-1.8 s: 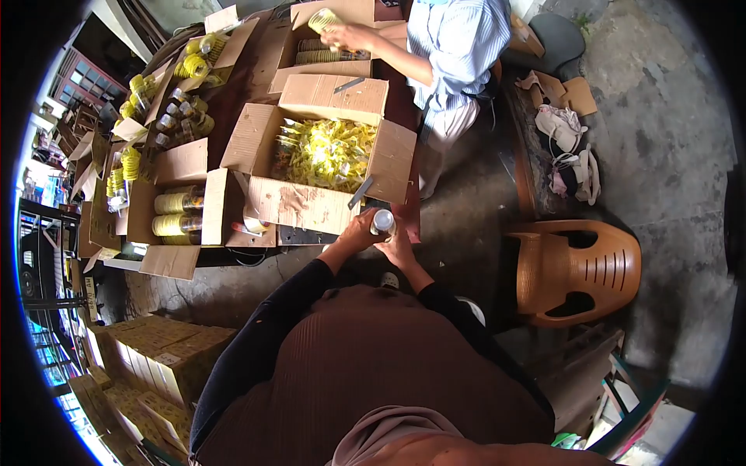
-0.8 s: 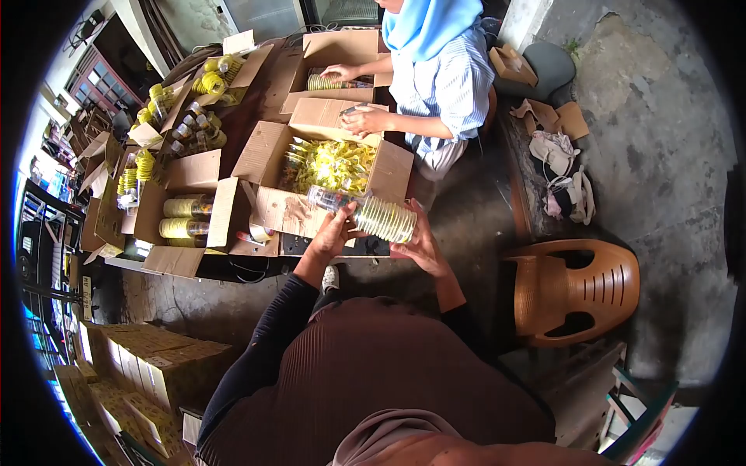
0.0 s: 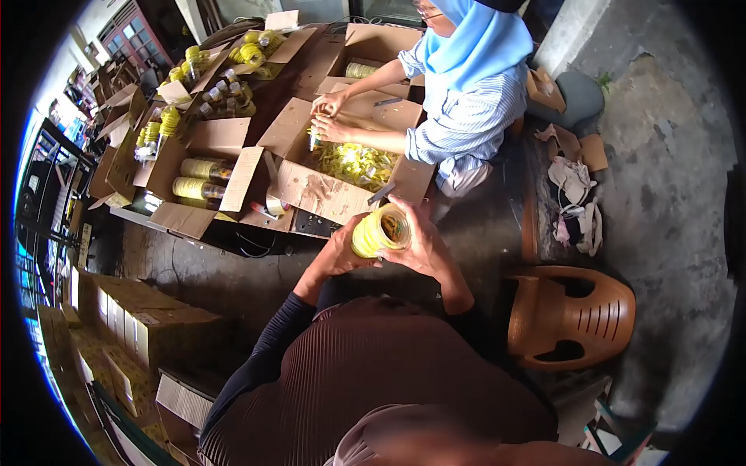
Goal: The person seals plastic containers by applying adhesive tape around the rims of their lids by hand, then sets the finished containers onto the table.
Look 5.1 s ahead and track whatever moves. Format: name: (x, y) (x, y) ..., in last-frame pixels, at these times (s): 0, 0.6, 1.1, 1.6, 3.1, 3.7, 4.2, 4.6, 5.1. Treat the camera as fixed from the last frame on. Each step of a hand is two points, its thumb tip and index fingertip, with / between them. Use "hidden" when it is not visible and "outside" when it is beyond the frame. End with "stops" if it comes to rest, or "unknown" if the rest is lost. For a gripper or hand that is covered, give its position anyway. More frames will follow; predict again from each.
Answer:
tall stack of yellow-rimmed plastic cups: (375, 234) (327, 202) (280, 161) (250, 154) (295, 145) (259, 140) (249, 147) (259, 146) (281, 144)
left hand: (382, 264)/(372, 212) (335, 230)/(319, 199) (286, 188)/(273, 160) (258, 178)/(247, 121) (301, 156)/(273, 116) (272, 153)/(253, 116) (258, 156)/(246, 123) (269, 158)/(256, 120) (291, 156)/(274, 114)
right hand: (381, 250)/(395, 196) (356, 186)/(357, 176) (308, 148)/(309, 139) (265, 142)/(264, 132) (323, 130)/(322, 123) (279, 131)/(265, 113) (268, 135)/(256, 119) (268, 129)/(269, 122) (293, 131)/(295, 121)

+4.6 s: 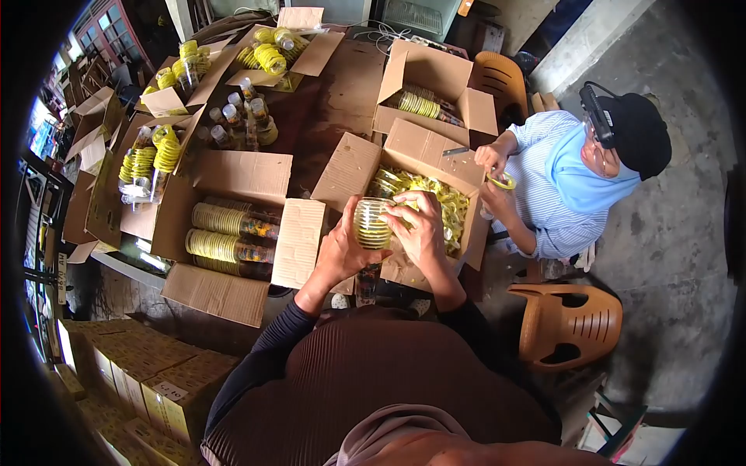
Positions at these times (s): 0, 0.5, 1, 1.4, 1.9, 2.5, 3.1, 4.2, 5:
tall stack of yellow-rimmed plastic cups: (372, 234) (402, 234) (412, 233) (395, 234) (362, 243) (361, 256) (365, 256) (277, 187) (282, 186)
left hand: (388, 250)/(353, 191) (421, 253)/(391, 192) (433, 249)/(400, 190) (413, 250)/(379, 190) (376, 261)/(343, 195) (367, 283)/(347, 199) (371, 284)/(353, 201) (285, 194)/(266, 155) (386, 196)/(387, 180)
right hand: (387, 214)/(389, 205) (419, 218)/(423, 208) (429, 221)/(434, 205) (410, 228)/(414, 204) (370, 242)/(375, 209) (372, 259)/(374, 219) (376, 271)/(382, 223) (431, 291)/(436, 273) (441, 299)/(450, 284)

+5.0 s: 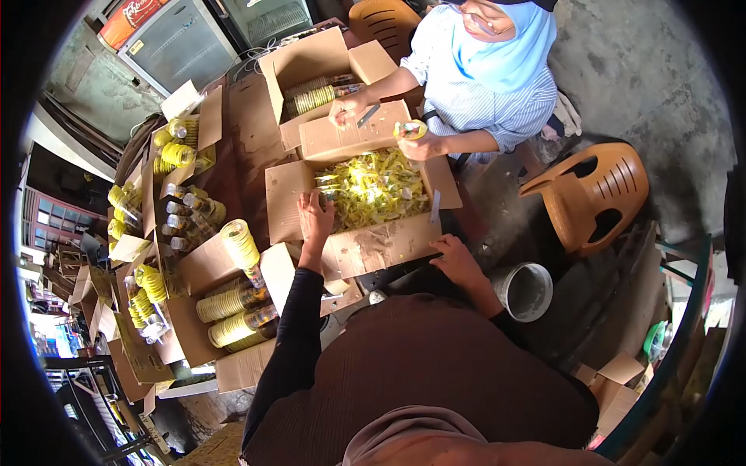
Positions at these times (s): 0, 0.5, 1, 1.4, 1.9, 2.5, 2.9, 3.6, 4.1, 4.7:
clear plastic cup with yellow rim: hidden hidden (328, 187) (322, 193) (330, 203) (384, 215) (404, 211) (415, 230) (403, 225) (379, 219)
clear plastic cup with yellow rim: hidden hidden (323, 179) (319, 185) (331, 194) (366, 222) (356, 200) stops
left hand: (328, 201)/(319, 187) (341, 200)/(318, 179) (338, 199)/(310, 182) (340, 200)/(307, 192) (341, 211)/(309, 195) (354, 230)/(354, 202) (373, 234)/(359, 191) (428, 241)/(413, 215) (412, 240)/(398, 221) (391, 223)/(369, 214)
right hand: (432, 261)/(432, 241) (433, 220)/(437, 215) (446, 217)/(451, 212) (453, 224)/(459, 222) (453, 214)/(461, 205) (377, 228)/(378, 192) (399, 223)/(412, 182) (417, 217)/(414, 205) (399, 213)/(401, 204) (367, 189)/(370, 199)

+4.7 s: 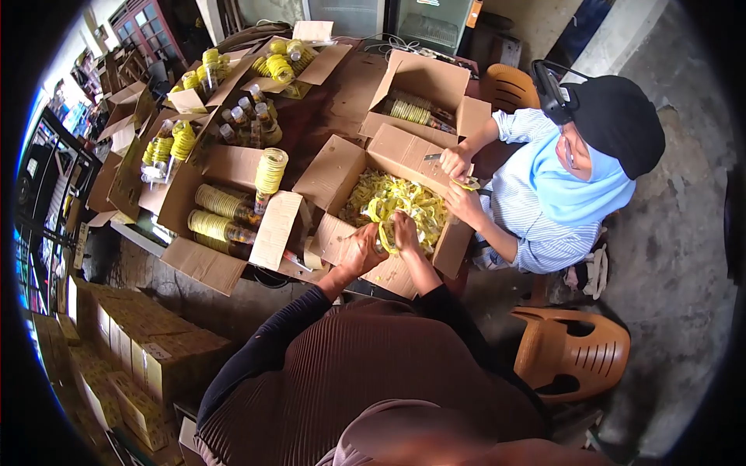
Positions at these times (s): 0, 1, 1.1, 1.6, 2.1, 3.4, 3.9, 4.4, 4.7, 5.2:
clear plastic cup with yellow rim: (384, 236) (381, 236) (383, 239) (380, 245) (384, 244) (393, 251) (393, 240) (392, 247) (402, 254) (422, 265)
left hand: (389, 246)/(380, 225) (383, 248)/(381, 216) (386, 253)/(384, 218) (386, 269)/(391, 250) (393, 252)/(381, 226) (399, 253)/(392, 236) (396, 252)/(393, 221) (396, 255)/(392, 224) (409, 269)/(404, 231) (433, 283)/(424, 258)
right hand: (394, 208)/(391, 218) (389, 231)/(402, 230) (391, 233)/(401, 228) (388, 238)/(394, 233) (382, 232)/(387, 227) (398, 242)/(401, 243) (427, 234)/(430, 239) (396, 239)/(408, 231) (407, 244)/(412, 237) (425, 253)/(427, 248)

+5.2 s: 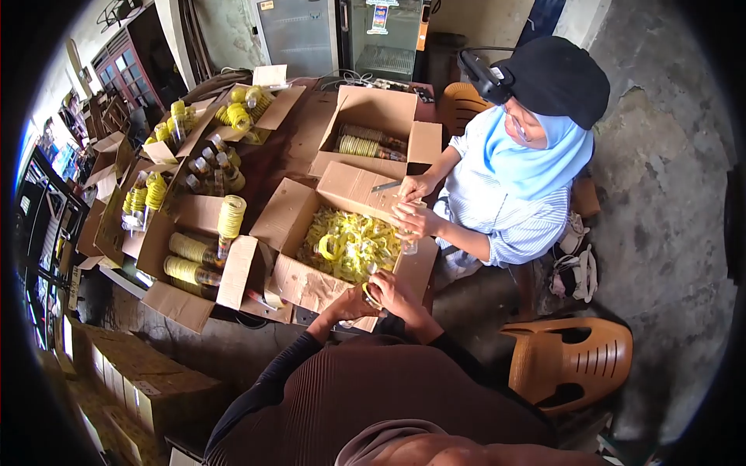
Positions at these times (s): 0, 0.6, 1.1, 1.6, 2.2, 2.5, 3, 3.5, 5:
clear plastic cup with yellow rim: (371, 296) (375, 307) (351, 301) (351, 296) (316, 263) (315, 259) (314, 255) (340, 269) (334, 276)
left hand: (383, 313)/(375, 289) (383, 323)/(377, 302) (356, 315)/(353, 292) (348, 310)/(351, 277) (314, 278)/(314, 244) (319, 272)/(314, 241) (320, 267)/(306, 231) (343, 281)/(340, 252) (337, 280)/(329, 263)
right hand: (371, 284)/(373, 279) (373, 296)/(378, 292) (350, 295)/(352, 286) (395, 261)/(395, 265) (351, 253)/(356, 247) (326, 208)/(341, 182) (329, 235)/(339, 211) (347, 261)/(350, 248) (346, 252)/(347, 257)

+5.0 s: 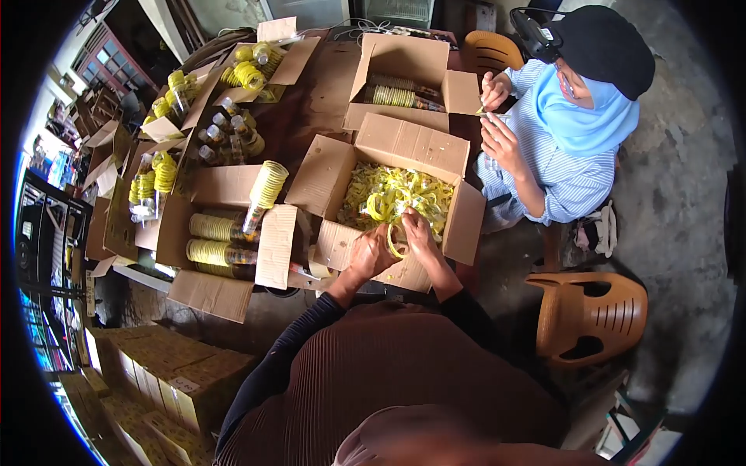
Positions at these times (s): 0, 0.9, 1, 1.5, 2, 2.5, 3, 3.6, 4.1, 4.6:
clear plastic cup with yellow rim: (394, 240) (409, 228) (411, 227) (387, 224) (378, 230) (394, 241) (404, 239) (397, 228) (391, 234) (389, 237)
left hand: (399, 245)/(390, 228) (413, 240)/(404, 216) (415, 239)/(402, 214) (402, 239)/(382, 208) (388, 239)/(368, 211) (395, 266)/(403, 219) (400, 261)/(403, 223) (391, 238)/(388, 207) (392, 242)/(382, 217) (398, 244)/(386, 225)
right hand: (402, 213)/(404, 218) (417, 201)/(411, 215) (415, 199)/(409, 212) (417, 209)/(430, 212) (406, 218)/(409, 213) (401, 232)/(407, 220) (415, 229)/(420, 224) (405, 231)/(414, 224) (404, 227)/(406, 225) (404, 232)/(408, 231)

